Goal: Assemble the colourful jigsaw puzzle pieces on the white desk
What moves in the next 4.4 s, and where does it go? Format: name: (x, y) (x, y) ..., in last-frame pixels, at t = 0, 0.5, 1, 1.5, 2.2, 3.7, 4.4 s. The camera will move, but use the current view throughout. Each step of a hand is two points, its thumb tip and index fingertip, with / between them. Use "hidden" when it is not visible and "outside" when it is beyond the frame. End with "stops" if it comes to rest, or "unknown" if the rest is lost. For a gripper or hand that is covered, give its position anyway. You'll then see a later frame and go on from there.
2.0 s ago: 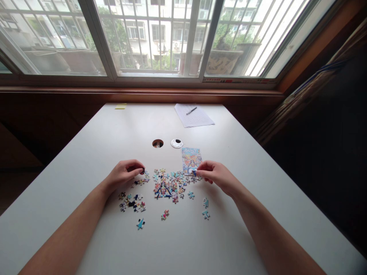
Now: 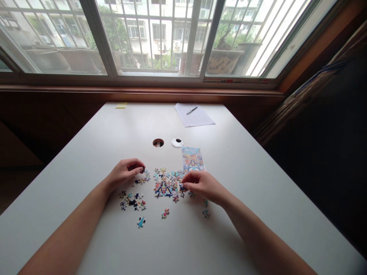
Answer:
blue multicoloured jigsaw piece: (182, 186) (160, 207) (160, 208) (160, 208) (160, 208) (154, 197) (154, 196)
dark navy and pink jigsaw piece: (143, 170) (143, 170) (143, 170) (153, 206) (151, 222) stops
left hand: (143, 169)/(144, 169) (143, 169)/(145, 169) (143, 169)/(143, 169) (157, 202)/(155, 206) (153, 211)/(153, 211) (151, 197)/(151, 197) (150, 195)/(151, 195)
right hand: (185, 186)/(183, 185) (165, 202)/(162, 203) (177, 186)/(175, 187) (181, 182)/(179, 183) (181, 182)/(178, 184) (180, 184)/(177, 185) (172, 197)/(168, 192)

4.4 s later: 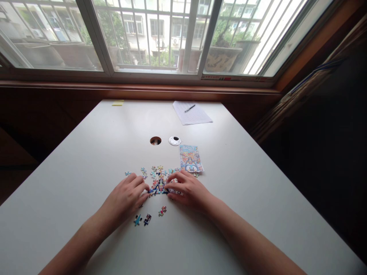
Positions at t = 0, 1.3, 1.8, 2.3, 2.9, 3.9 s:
left hand: (147, 193)/(148, 193) (146, 196)/(149, 197) (143, 201)/(148, 198) (145, 191)/(150, 187) stops

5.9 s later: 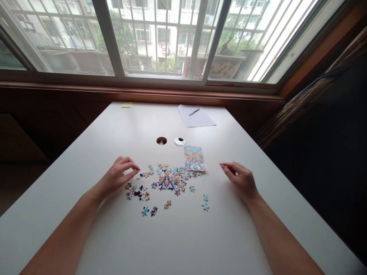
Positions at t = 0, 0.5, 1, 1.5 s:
left hand: (138, 172)/(139, 172) (124, 159)/(127, 156) (124, 159)/(127, 156) (127, 162)/(130, 160)

